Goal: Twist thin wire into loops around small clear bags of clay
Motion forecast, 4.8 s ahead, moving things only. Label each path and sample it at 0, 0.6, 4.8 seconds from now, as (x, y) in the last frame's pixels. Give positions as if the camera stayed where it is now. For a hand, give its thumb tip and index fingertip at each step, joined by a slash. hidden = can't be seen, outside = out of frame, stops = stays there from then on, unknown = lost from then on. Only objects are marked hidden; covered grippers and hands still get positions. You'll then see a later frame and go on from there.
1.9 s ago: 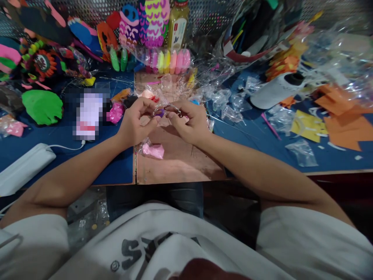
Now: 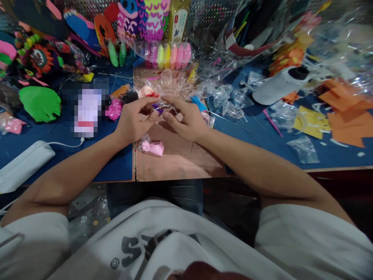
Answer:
left hand: (160, 115)/(161, 102) (158, 113)/(158, 112) unknown
right hand: (163, 116)/(157, 100) (165, 116)/(158, 114) unknown

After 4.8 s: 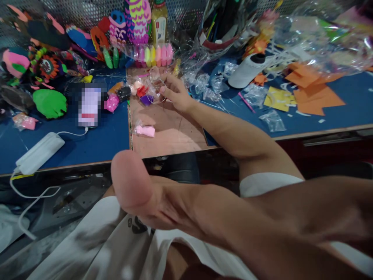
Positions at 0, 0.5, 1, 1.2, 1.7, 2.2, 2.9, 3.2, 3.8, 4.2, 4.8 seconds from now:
thin wire loop: hidden (156, 81) (155, 81) (154, 80) (150, 100) (150, 98) (148, 98) (148, 98) (150, 107) stops

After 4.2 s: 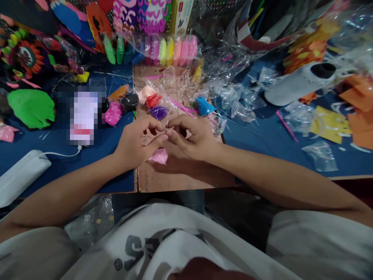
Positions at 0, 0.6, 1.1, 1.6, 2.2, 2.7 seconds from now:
left hand: (165, 137)/(161, 135) (163, 134)/(161, 135) (161, 142)/(162, 143) (159, 142)/(166, 136) (167, 134)/(160, 130) (162, 124)/(154, 127)
right hand: (164, 134)/(167, 133) (166, 135)/(165, 135) (173, 139)/(169, 130) (167, 140)/(164, 138) (172, 130)/(169, 127) (179, 129)/(177, 129)

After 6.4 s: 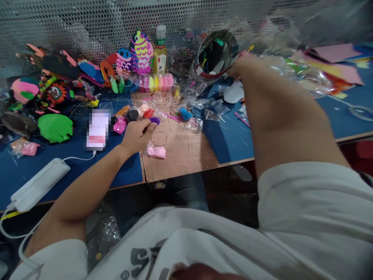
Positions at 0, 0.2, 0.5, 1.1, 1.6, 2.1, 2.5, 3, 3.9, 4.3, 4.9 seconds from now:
thin wire loop: (159, 138) (158, 138) (158, 137) (160, 135) (161, 134) (161, 134) (161, 134) (160, 136) (159, 130) (162, 131) (162, 129)
thin straight wire piece: hidden hidden hidden (167, 130) (166, 132) (161, 130) (162, 130) (172, 123) (163, 129) (164, 131) (167, 126)
left hand: (156, 123)/(146, 135) (151, 119)/(150, 127) (154, 121)/(154, 123) (160, 120)/(160, 125) (163, 126)/(157, 137) (158, 118)/(148, 130) (162, 116)/(155, 130) (167, 146)/(164, 130) (171, 138)/(153, 131) (169, 139)/(155, 132) (166, 135)/(159, 128)

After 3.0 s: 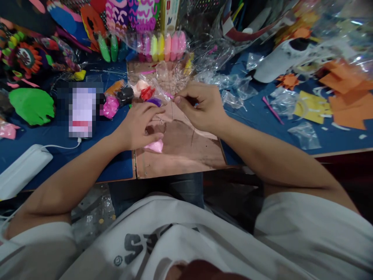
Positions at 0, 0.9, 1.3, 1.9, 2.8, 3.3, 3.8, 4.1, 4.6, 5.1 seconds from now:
thin wire loop: (156, 124) (153, 119) (158, 119) (158, 117) (163, 115) (162, 118) (163, 128) (163, 131) (156, 129) (161, 138)
thin straight wire piece: (172, 109) (160, 117) (160, 119) (165, 114) (168, 114) (169, 114) (168, 127) (172, 130) (166, 128) (164, 130)
left hand: (163, 138)/(162, 117) (167, 131)/(147, 119) (165, 132)/(149, 120) (162, 125)/(154, 115) (163, 127)/(162, 101) (160, 119)/(165, 109) (165, 128)/(163, 123) (165, 126)/(161, 125) (167, 121)/(158, 127) (163, 117)/(152, 117)
right hand: (173, 99)/(176, 109) (164, 130)/(177, 128) (172, 125)/(174, 126) (168, 118)/(167, 110) (170, 113)/(173, 107) (166, 118)/(170, 112) (163, 127)/(165, 118) (166, 125)/(166, 124) (161, 136)/(165, 134) (163, 139)/(168, 135)

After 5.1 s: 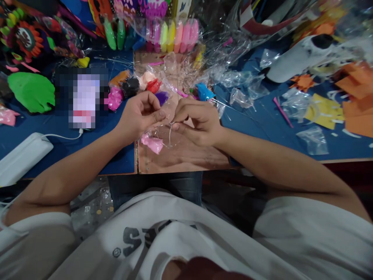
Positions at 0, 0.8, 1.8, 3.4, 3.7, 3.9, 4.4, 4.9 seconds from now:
thin wire loop: (166, 133) (170, 126) (167, 119) (164, 121) (167, 120) (168, 118) (172, 116) (177, 112)
thin straight wire piece: (169, 125) (175, 116) (175, 112) (176, 116) (174, 113) (175, 113) (183, 101) (184, 99)
left hand: (170, 111)/(157, 111) (174, 121)/(174, 119) (176, 125)/(169, 101) unknown
right hand: (169, 134)/(173, 131) (171, 122)/(179, 123) (170, 116)/(176, 118) (166, 119)/(170, 123) (168, 115)/(173, 120) (168, 115)/(174, 119) (181, 108)/(180, 110) (184, 104)/(183, 107)

